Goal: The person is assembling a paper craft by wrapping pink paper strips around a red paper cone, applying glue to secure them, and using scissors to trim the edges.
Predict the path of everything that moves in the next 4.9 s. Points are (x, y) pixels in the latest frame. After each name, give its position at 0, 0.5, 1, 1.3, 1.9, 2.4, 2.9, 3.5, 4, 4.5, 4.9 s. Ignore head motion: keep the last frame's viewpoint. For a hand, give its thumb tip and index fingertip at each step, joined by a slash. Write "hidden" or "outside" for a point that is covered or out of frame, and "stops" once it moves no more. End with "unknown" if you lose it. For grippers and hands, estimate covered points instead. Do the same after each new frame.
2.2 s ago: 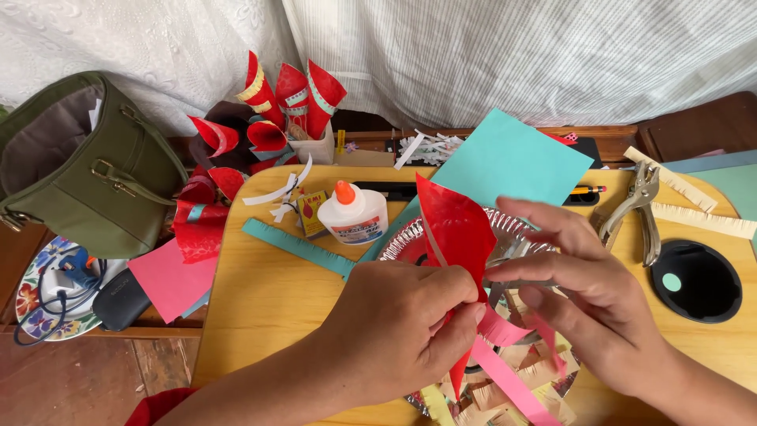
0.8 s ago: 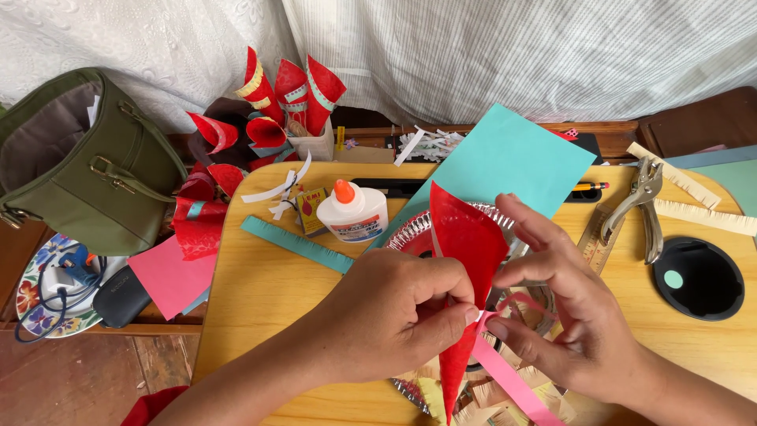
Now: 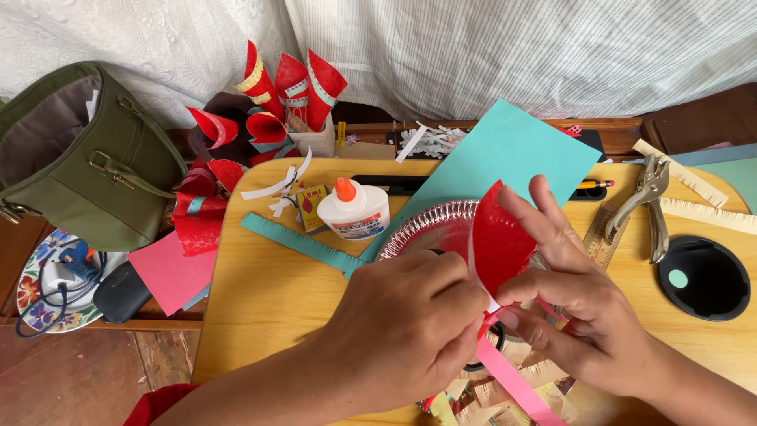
red paper cone: (494, 272) (495, 291) (490, 289) (487, 290) (490, 294) (488, 300) stops
left hand: (475, 304)/(474, 310) (486, 301)/(463, 316) (478, 295)/(456, 305) (473, 296)/(456, 307) (490, 293)/(468, 309) (469, 282)/(462, 308) (466, 282)/(462, 308) (474, 289)/(465, 311) (467, 291)/(453, 317) (472, 306)/(455, 318) (452, 298)/(452, 320)
right hand: (508, 313)/(496, 315) (506, 309)/(496, 317) (496, 304)/(482, 311) (498, 305)/(480, 311) (506, 304)/(497, 312) (505, 297)/(490, 308) (500, 300)/(488, 309) (498, 306)/(487, 310) (499, 307)/(482, 312) stops

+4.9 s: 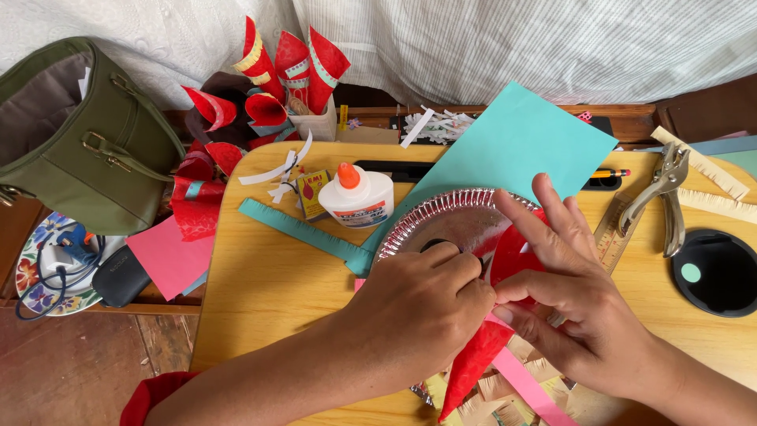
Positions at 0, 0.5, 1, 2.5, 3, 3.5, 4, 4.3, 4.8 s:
red paper cone: (497, 298) (498, 298) (497, 297) (511, 277) (507, 284) (518, 280) (529, 246) (526, 252) (536, 258)
fringed pink paper strip: (499, 318) (499, 319) (499, 318) (576, 296) (560, 310) (571, 340) (579, 345) (533, 365) (491, 313)
white tape backing strip: hidden hidden hidden (431, 236) (421, 225) (441, 260) (483, 181) (469, 211) (479, 213)
left hand: (459, 291)/(459, 315) (478, 289)/(459, 312) (476, 290)/(460, 314) (365, 206)/(358, 232) (340, 193)/(342, 224) (374, 215)/(352, 254) (547, 328)/(549, 302) (530, 328)/(527, 311) (501, 289)/(499, 285)
right hand: (508, 305)/(489, 309) (509, 305)/(488, 309) (509, 305)/(490, 310) (589, 284)/(558, 292) (562, 288)/(549, 315) (567, 311)/(550, 319) (551, 288)/(538, 285) (535, 303)/(518, 301) (518, 316)/(513, 309)

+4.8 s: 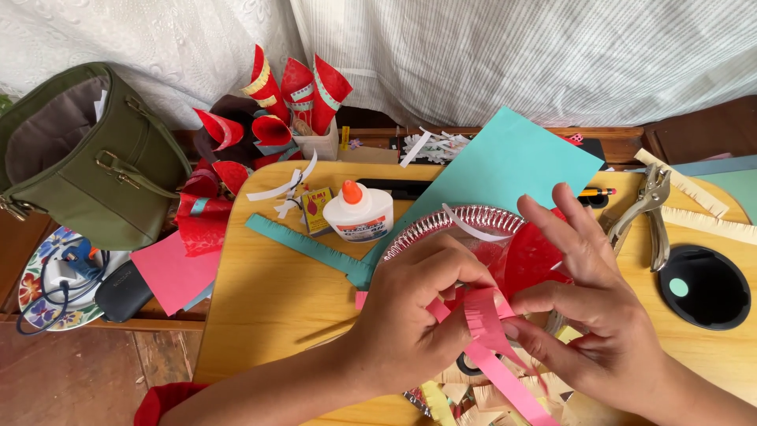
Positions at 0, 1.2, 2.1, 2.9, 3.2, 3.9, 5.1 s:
red paper cone: (523, 270) (508, 275) (505, 294) (482, 329) (483, 314) (476, 335) (487, 306)
fringed pink paper strip: (483, 322) (483, 325) (494, 336) (497, 324) (497, 337) (488, 318) (485, 332)
white tape backing strip: (471, 228) (464, 235) (469, 250) (470, 256) (486, 263) (476, 262) (464, 265)
left hand: (491, 298)/(489, 294) (492, 301)/(490, 298) (484, 298)/(499, 305) (494, 296)/(479, 299) (492, 314)/(493, 290) (490, 296)/(488, 293) (466, 293)/(481, 297)
right hand: (509, 326)/(504, 319) (513, 313)/(504, 309) (512, 336)/(491, 235) (510, 339)/(506, 229) (512, 331)/(507, 236) (509, 333)/(497, 238) (510, 340)/(517, 250)

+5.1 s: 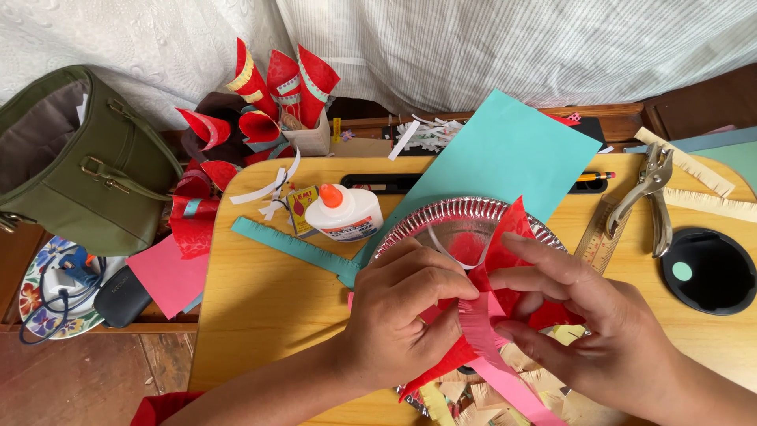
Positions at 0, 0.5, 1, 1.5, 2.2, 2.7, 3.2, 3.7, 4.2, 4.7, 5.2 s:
red paper cone: (479, 302) (478, 303) (472, 298) (474, 301) (469, 312) (469, 315) (471, 314) (478, 299) (478, 299) (466, 320) (463, 325)
fringed pink paper strip: (478, 329) (478, 327) (485, 334) (485, 334) (495, 334) (493, 329) (497, 336) (496, 341) (504, 342) (509, 338) (516, 326)
white tape backing strip: (455, 259) (458, 262) (460, 263) (464, 268) (465, 250) (468, 250) (485, 268) (506, 278) (519, 275) (493, 312) (457, 293)
left hand: (457, 290)/(471, 294) (455, 286)/(466, 292) (456, 288)/(473, 297) (463, 289)/(475, 300) (471, 300)/(474, 291) (469, 297)/(471, 287) (470, 301)/(478, 297) (470, 297)/(481, 299) (475, 295)/(483, 295) (507, 355)/(494, 303) (477, 298)/(467, 295)
right hand: (506, 334)/(510, 242) (507, 337)/(513, 244) (502, 328)/(520, 238) (510, 321)/(529, 225) (503, 322)/(532, 227) (503, 321)/(542, 227) (507, 314)/(546, 227) (502, 324)/(542, 230) (497, 322)/(532, 231) (512, 316)/(522, 219) (506, 301)/(486, 262)

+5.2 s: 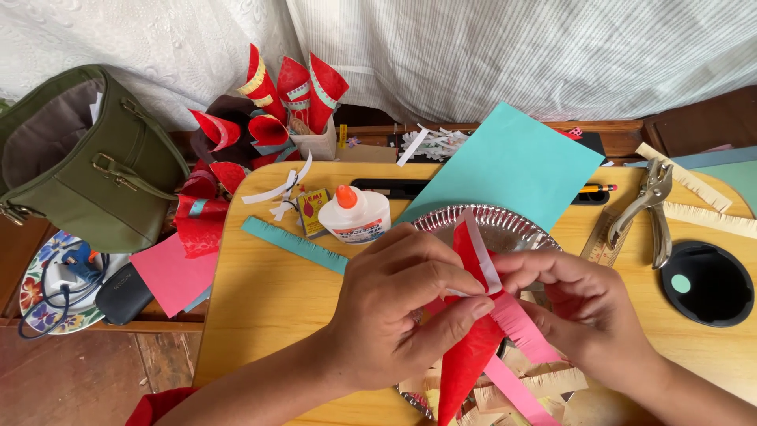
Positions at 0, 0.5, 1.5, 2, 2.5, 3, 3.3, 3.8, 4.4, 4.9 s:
red paper cone: (471, 325) (463, 313) (476, 304) (457, 333) (458, 332) (455, 332) (454, 331) (454, 332) (456, 333) (453, 339)
fringed pink paper strip: (520, 329) (517, 329) (507, 346) (484, 319) (480, 309) (485, 330) (475, 322) (473, 312) (480, 310) (472, 308)
white tape backing strip: (467, 292) (383, 234) hidden hidden hidden hidden hidden hidden hidden hidden
left hand: (487, 297)/(477, 295) (410, 242)/(393, 262) (482, 302)/(510, 288) (475, 280)/(475, 280) (466, 290)/(472, 268) (476, 286)/(482, 287) (473, 274)/(475, 277) (464, 271)/(472, 275) (474, 270)/(472, 274) (481, 281)/(475, 277)
right hand: (511, 305)/(492, 267) (513, 309)/(491, 305) (510, 320)/(490, 299) (498, 325)/(480, 297) (495, 318)/(482, 293) (494, 329)/(481, 297) (488, 329)/(477, 295) (486, 328)/(478, 297) (490, 325)/(477, 280) (490, 314)/(485, 317)

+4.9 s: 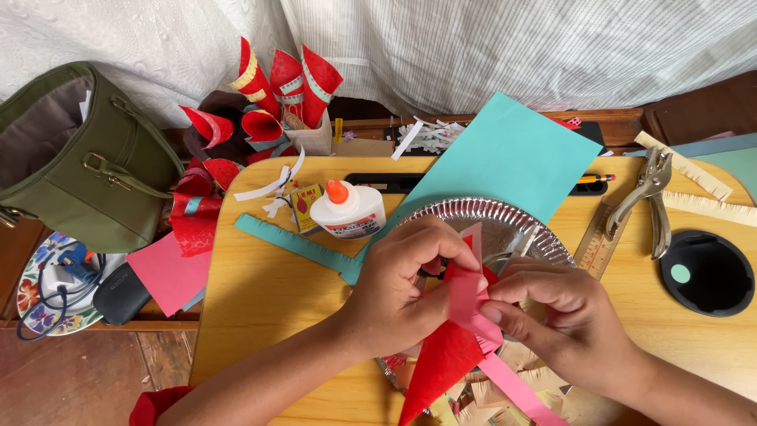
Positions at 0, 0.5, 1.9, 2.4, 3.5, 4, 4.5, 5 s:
red paper cone: (450, 337) (454, 342) (508, 304) (509, 313) (498, 279) (516, 237) (513, 257) (512, 235)
fringed pink paper strip: (468, 305) (481, 306) (503, 331) (496, 319) (484, 287) (501, 255) (492, 246) (476, 216)
long plain pink paper strip: (520, 389) (520, 389) (548, 405) (525, 387) stops
left hand: (476, 277)/(471, 274) (477, 278)/(475, 285) (491, 318)/(479, 334) (462, 306)/(461, 320) (467, 277)/(458, 282) (490, 257)/(469, 266) (511, 234)/(485, 240) (408, 211)/(351, 182)
right hand: (486, 311)/(482, 314) (499, 300)/(477, 298) (515, 331)/(511, 342) (526, 316)/(518, 330) (501, 284)/(501, 298) (539, 257)/(541, 267) (526, 247)/(522, 256) (535, 232)/(535, 245)

